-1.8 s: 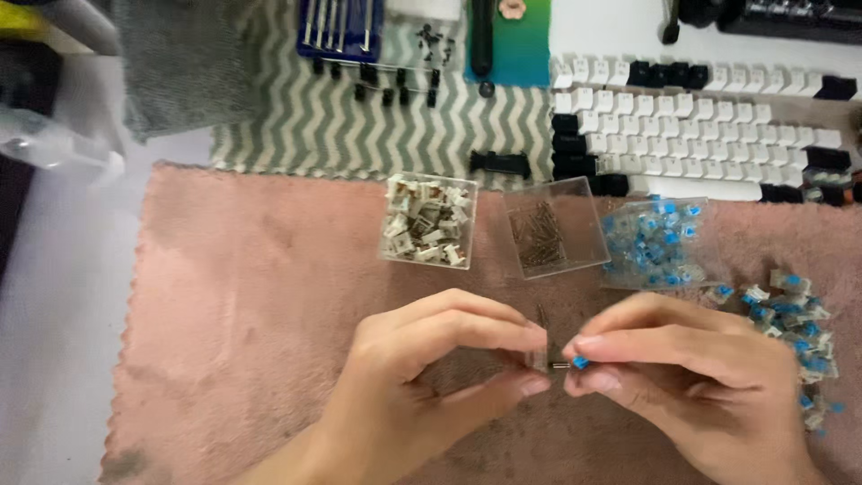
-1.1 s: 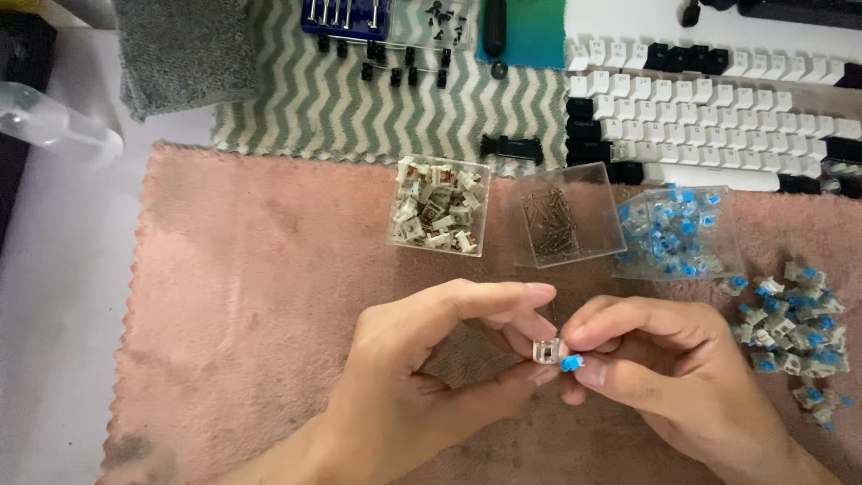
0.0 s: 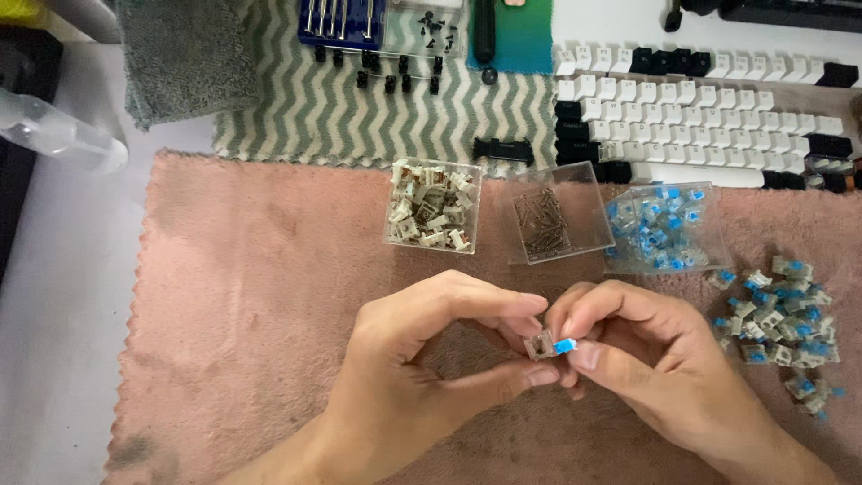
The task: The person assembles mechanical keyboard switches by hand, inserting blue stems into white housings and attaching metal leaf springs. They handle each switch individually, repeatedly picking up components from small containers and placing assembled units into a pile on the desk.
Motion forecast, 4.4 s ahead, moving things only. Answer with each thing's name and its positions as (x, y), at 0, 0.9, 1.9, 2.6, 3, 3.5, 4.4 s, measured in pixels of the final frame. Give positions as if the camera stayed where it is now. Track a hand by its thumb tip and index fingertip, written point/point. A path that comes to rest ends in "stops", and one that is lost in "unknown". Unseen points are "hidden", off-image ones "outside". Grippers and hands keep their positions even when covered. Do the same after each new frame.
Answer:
blue switch stem: (564, 346) (543, 363) (559, 354) (556, 352) (553, 351) (556, 350) (559, 356)
clear switch top housing: (540, 346) (542, 363) (557, 352) (553, 350) (552, 351) (555, 346) (558, 353)
left hand: (551, 380)/(534, 314) (560, 393)/(543, 354) (546, 377)/(547, 336) (544, 374)/(549, 339) (547, 371)/(554, 340) (544, 366)/(553, 329) (544, 373)/(557, 343)
right hand: (573, 348)/(568, 350) (553, 368)/(555, 358) (584, 367)/(586, 355) (579, 374)/(582, 355) (573, 367)/(572, 349) (589, 368)/(579, 353) (584, 373)/(589, 365)

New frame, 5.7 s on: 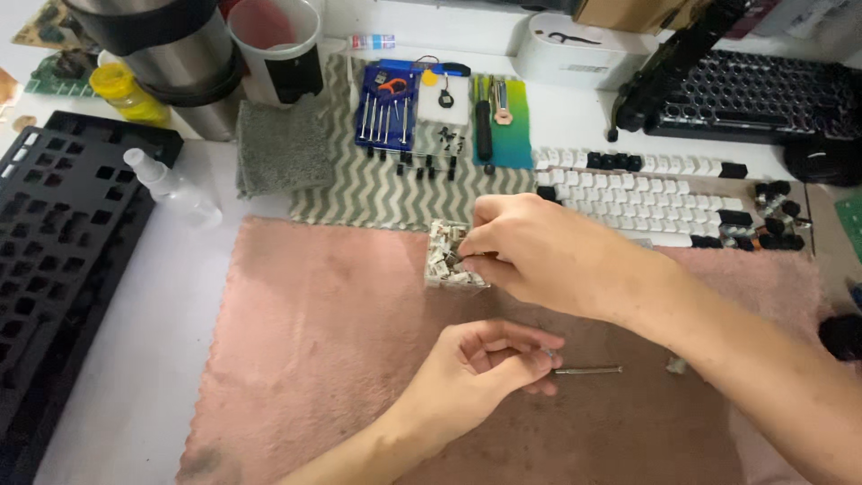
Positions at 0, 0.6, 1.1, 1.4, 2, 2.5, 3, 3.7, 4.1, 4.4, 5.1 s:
blue switch stem: hidden hidden (534, 333) (526, 323) (519, 330) (528, 325) (537, 342) (552, 370) (556, 372) (554, 356) (550, 344)
clear switch top housing: (551, 357) (535, 336) (537, 332) (530, 322) (522, 329) (530, 325) (539, 343) (555, 372) (559, 373) (556, 356) (552, 343)
white switch bottom housing: hidden hidden (544, 254) (616, 317) (603, 343) (593, 362) hidden hidden (613, 372) (608, 351) (603, 348)
small metal spring: hidden hidden hidden hidden hidden hidden (573, 376) (566, 377) (570, 377) (566, 360) (566, 346)
left hand: (548, 353)/(561, 349) (533, 336)/(543, 325) (534, 345)/(541, 323) (524, 333)/(534, 314) (521, 336)/(533, 322) (527, 334)/(537, 324) (553, 367)/(566, 353) (557, 392)/(566, 361) (557, 395)/(565, 365) (551, 379)/(561, 346) (549, 368)/(556, 330)
right hand: (470, 267)/(477, 281) (484, 256)/(510, 270) (564, 262)/(556, 271) (627, 316)/(596, 317) (550, 382)/(535, 346) (558, 372)/(563, 363) (582, 388)/(587, 362) (573, 404)/(576, 373) (589, 395)/(608, 359) (604, 377)/(619, 353) (603, 358)/(600, 332)

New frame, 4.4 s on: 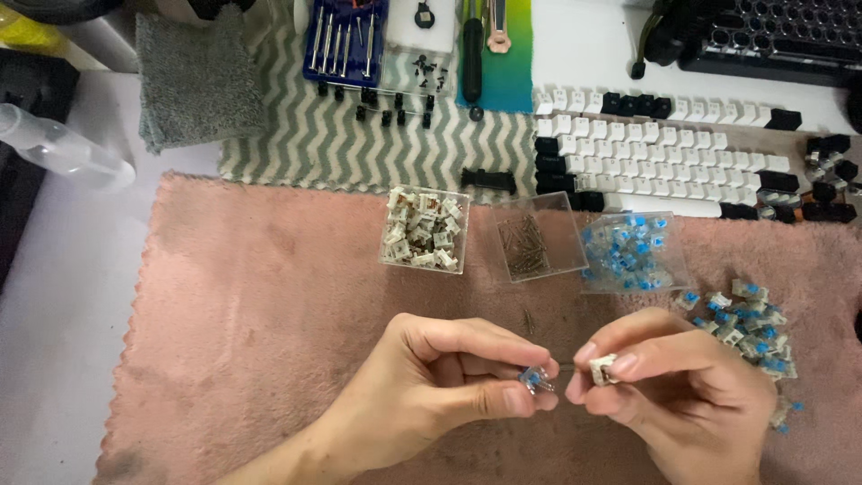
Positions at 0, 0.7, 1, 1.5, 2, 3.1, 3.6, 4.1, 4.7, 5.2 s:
blue switch stem: (532, 379) (528, 363) (524, 363) (526, 375) (528, 382) (528, 392) (528, 401) (520, 375) (597, 401) hidden
clear switch top housing: (535, 379) (530, 363) (528, 364) (531, 376) (535, 382) (537, 392) (535, 401) (527, 378) (603, 401) hidden
white switch bottom housing: (603, 369) (597, 361) (577, 382) (569, 384) (558, 385) (548, 392) (544, 401) (539, 379) hidden hidden
small metal spring: (547, 385) (549, 368) (546, 366) (545, 378) hidden hidden hidden hidden hidden hidden
left hand: (525, 409)/(543, 365) (523, 396)/(537, 344) (527, 394)/(537, 354) (525, 412)/(534, 366) (532, 412)/(536, 345) (540, 408)/(539, 340) (540, 411)/(547, 354) (529, 390)/(526, 304) (555, 464)/(542, 319) (533, 375)/(545, 359)
right hand: (596, 401)/(617, 375) (596, 373)/(595, 341) (578, 392)/(589, 343) (568, 401)/(576, 367) (564, 401)/(569, 366) (565, 405)/(556, 385) (564, 415)/(555, 404) (564, 385)/(560, 356) (605, 410)/(588, 381) (801, 351)/(794, 322)

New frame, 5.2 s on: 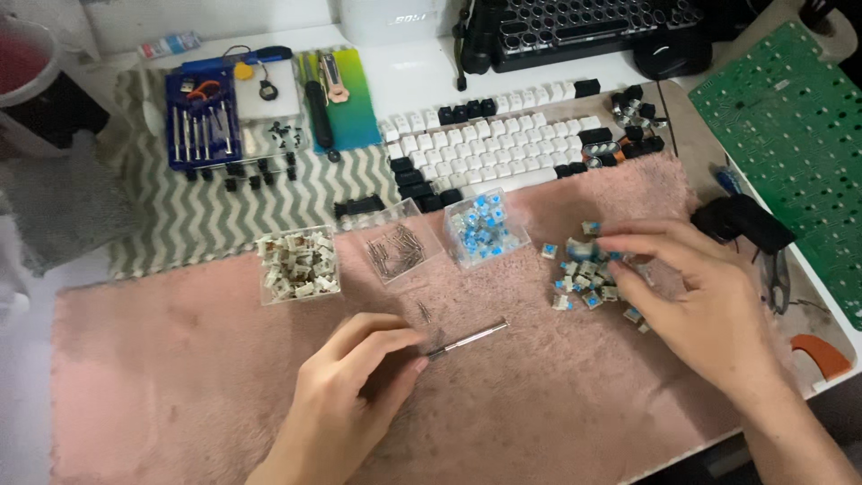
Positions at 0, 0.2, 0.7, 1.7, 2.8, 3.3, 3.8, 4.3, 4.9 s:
clear switch top with blue stem: hidden hidden hidden (394, 358) (407, 361) (391, 339) (397, 338) hidden hidden
white switch bottom housing: hidden hidden hidden hidden (399, 347) (384, 328) (391, 327) (412, 347) (412, 347)
left hand: (419, 359)/(425, 341) (420, 358)/(426, 355) (406, 359)/(413, 356) (376, 380)/(404, 346) (388, 356)/(422, 348) (372, 338)/(405, 328) (377, 337)/(406, 327) (398, 358)/(423, 349) (400, 360)/(418, 350)
right hand: (613, 266)/(599, 246) (565, 248)/(553, 233) (493, 230)/(504, 215) (317, 294)/(287, 280) (406, 364)/(385, 331) (477, 331)/(440, 325) (449, 348)/(427, 335) (433, 346)/(422, 343) (430, 355)/(425, 323)

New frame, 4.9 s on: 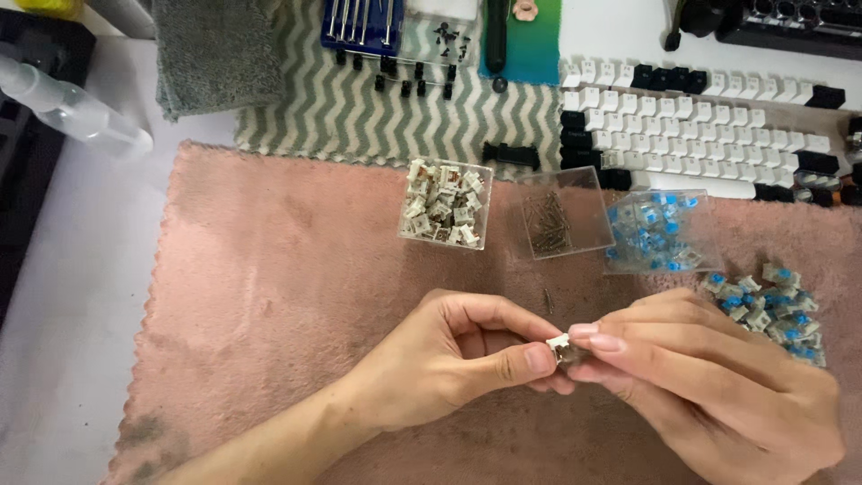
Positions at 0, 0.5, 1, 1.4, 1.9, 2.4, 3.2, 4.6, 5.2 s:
clear switch top with blue stem: hidden (562, 371) (549, 336) (542, 324) (546, 328) (544, 322) (544, 326) (554, 348) (553, 360)
white switch bottom housing: (562, 349) (567, 357) (615, 346) (595, 345) (592, 345) (593, 339) (585, 338) (567, 352) (573, 365)
left hand: (548, 361)/(563, 353) (549, 367)/(575, 364) (536, 353)/(569, 317) (535, 352)/(551, 313) (541, 356)/(555, 319) (524, 325)/(538, 321) (539, 356)/(544, 322) (560, 374)/(552, 303) (558, 382)/(564, 311)
right hand: (587, 369)/(604, 334) (583, 378)/(576, 342) (628, 359)/(613, 333) (611, 367)/(628, 307) (600, 367)/(608, 334) (600, 355)/(605, 329) (591, 357)/(589, 330) (585, 367)/(585, 353) (590, 383)/(597, 361)

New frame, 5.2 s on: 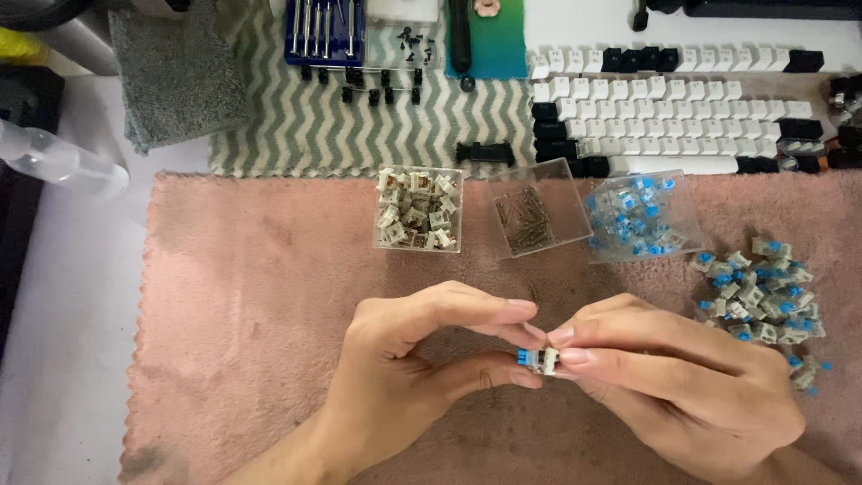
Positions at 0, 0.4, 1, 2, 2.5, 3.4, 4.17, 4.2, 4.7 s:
clear switch top with blue stem: (528, 358) (528, 362) (526, 366) (540, 345) (531, 340) (527, 368) (519, 347) (513, 341) (501, 344)
white switch bottom housing: (548, 361) (547, 366) (540, 368) (552, 348) (547, 342) (544, 372) (531, 344) (527, 337) (517, 343)
left hand: (533, 381)/(530, 309) (533, 384)/(530, 316) (522, 374)/(527, 347) (530, 367)/(533, 342) (536, 360)/(535, 330) (536, 395)/(537, 375) (528, 372)/(522, 356) (526, 365)/(513, 347) (506, 347)/(498, 332)
right hand: (571, 377)/(574, 355) (578, 388)/(576, 365) (569, 394)/(566, 377) (563, 370)/(571, 352) (570, 363)/(561, 341) (577, 386)/(557, 360) (547, 354)/(539, 329) (547, 343)/(540, 319) (535, 341)/(519, 335)

